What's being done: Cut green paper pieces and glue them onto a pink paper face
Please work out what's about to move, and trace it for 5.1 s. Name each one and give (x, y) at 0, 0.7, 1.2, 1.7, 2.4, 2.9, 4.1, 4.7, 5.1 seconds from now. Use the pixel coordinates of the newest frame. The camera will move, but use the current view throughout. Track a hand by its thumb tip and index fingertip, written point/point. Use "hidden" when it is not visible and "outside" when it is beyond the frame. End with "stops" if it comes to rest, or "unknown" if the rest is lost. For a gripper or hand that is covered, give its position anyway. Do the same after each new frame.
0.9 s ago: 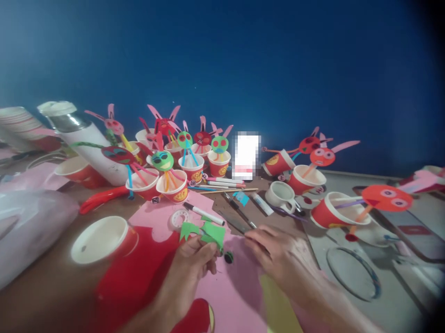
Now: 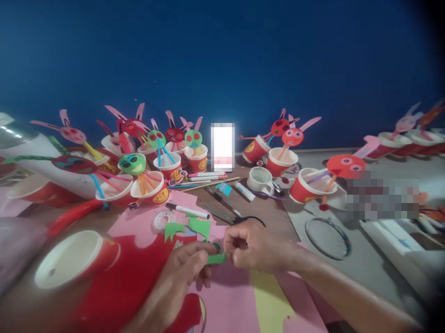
narrow green paper cutouts: (216, 259) (211, 244) (213, 257) (211, 262) (210, 252) (205, 252) (201, 303) (185, 274) (175, 257)
larger green paper scrap: (199, 227) (199, 227) (199, 227) (199, 227) (199, 227) (199, 227) (198, 227) (198, 210) (192, 202)
left hand: (209, 252)/(214, 253) (208, 249)/(207, 259) (208, 247)/(217, 267) (212, 257)/(211, 274) (207, 246)/(207, 264) (199, 254)/(203, 258) (212, 310)/(215, 320) unknown
right hand: (237, 257)/(233, 259) (216, 242)/(222, 250) (221, 252)/(224, 260) (220, 258)/(221, 264) (215, 246)/(221, 252) (215, 243)/(221, 243) (210, 223)/(213, 227) (208, 205)/(208, 209) (196, 202)/(203, 205)

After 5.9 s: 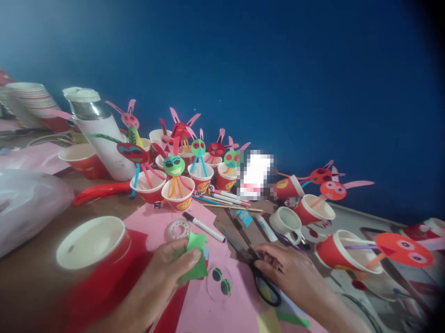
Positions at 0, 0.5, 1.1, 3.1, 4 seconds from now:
black-handled scissors: (253, 264) (252, 265) (250, 288) (241, 300) (241, 299)
larger green paper scrap: (195, 260) (194, 271) hidden (195, 286) (196, 287)
right hand: (255, 264)/(250, 257) (269, 283)/(255, 268) (247, 285)/(244, 302) outside/(235, 316) outside/(233, 317)

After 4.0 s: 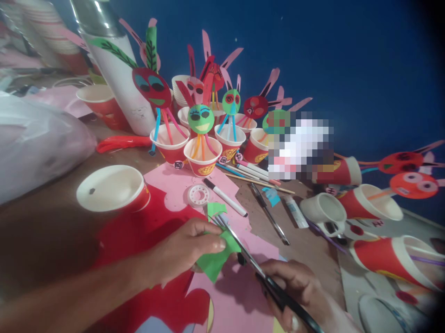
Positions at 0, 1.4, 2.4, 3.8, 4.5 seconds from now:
black-handled scissors: (264, 277) (259, 274) (247, 278) (245, 274) (266, 260)
larger green paper scrap: (218, 256) (220, 238) (225, 251) (223, 249) (228, 239)
left hand: (224, 241)/(224, 247) (227, 223)/(222, 233) (233, 236)/(230, 244) (231, 234)/(229, 245) (225, 223)/(220, 240)
right hand: (286, 327)/(252, 290) (275, 321)/(249, 282) (260, 325)/(240, 290) (251, 319)/(243, 292) (255, 278)/(254, 252)

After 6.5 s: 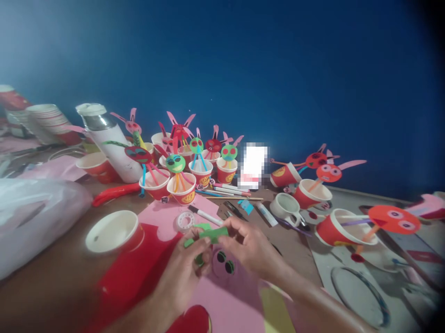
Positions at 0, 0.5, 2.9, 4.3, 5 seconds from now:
narrow green paper cutouts: (190, 243) (197, 251) (177, 252) (192, 226) (197, 232)
larger green paper scrap: (214, 235) (219, 254) (202, 255) (215, 272) (215, 272)
small green paper scrap: (202, 227) (202, 227) (229, 208) (215, 232) (218, 237)
left hand: (212, 239)/(204, 242) (216, 249)/(208, 254) (198, 246)/(191, 253) (213, 227)/(205, 235) (213, 237)/(212, 240)
right hand: (221, 236)/(222, 237) (230, 227)/(225, 230) (239, 202)/(241, 205) (227, 218)/(222, 221) (224, 225)/(228, 234)

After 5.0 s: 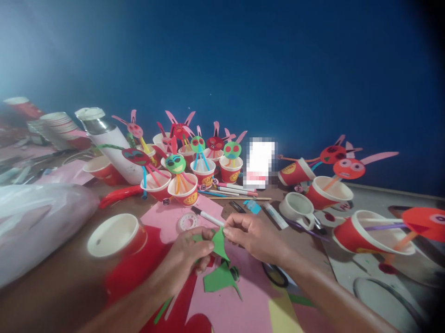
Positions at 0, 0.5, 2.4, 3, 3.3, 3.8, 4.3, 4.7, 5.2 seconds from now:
black-handled scissors: (270, 270) (270, 270) hidden (214, 268) (203, 273) (207, 271) (213, 267) (215, 268) (210, 271)
narrow green paper cutouts: (197, 238) (197, 242) (178, 228) (185, 238) (186, 239) (185, 239) (185, 238) (185, 238) (188, 242)
small green paper scrap: (220, 243) (219, 242) (191, 221) (203, 236) (203, 237) (203, 236) (202, 237) (201, 239) (202, 243)
left hand: (214, 244)/(213, 246) (214, 247)/(207, 250) (199, 229)/(194, 233) (205, 244)/(203, 253) (205, 246)/(203, 255) (206, 246)/(205, 254) (206, 244)/(203, 253) (206, 246)/(202, 255) (209, 252)/(208, 259)

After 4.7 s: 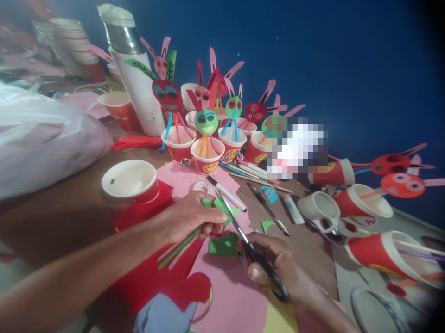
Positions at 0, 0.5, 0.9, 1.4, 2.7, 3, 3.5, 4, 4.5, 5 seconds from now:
black-handled scissors: (248, 243) (247, 245) (246, 245) (253, 238) (286, 210) (286, 210) (286, 210) (286, 210) (276, 220) (282, 218)
narrow green paper cutouts: (207, 203) (210, 207) (211, 210) (208, 204) (217, 229) (221, 245) (224, 233) (222, 230) hidden hidden
small green paper scrap: (223, 208) (225, 213) (225, 215) (225, 210) (231, 209) (237, 218) (254, 210) (246, 215) (231, 208) (227, 204)
left hand: (229, 217)/(223, 224) (232, 224)/(229, 230) (230, 225)/(227, 234) (232, 217)/(226, 223) (227, 224)/(246, 214) (232, 239)/(243, 235) (236, 217)/(253, 221) (243, 222)/(242, 227) (234, 210)/(227, 219) (230, 204)/(224, 211)
right hand: (246, 275)/(242, 260) (247, 275)/(236, 257) (244, 274)/(237, 260) (242, 257)/(242, 250) (272, 230)/(260, 218) (247, 235)/(243, 226) (265, 219)/(259, 228) (253, 219)/(250, 231) (284, 223)/(278, 222) (283, 229)/(273, 220)

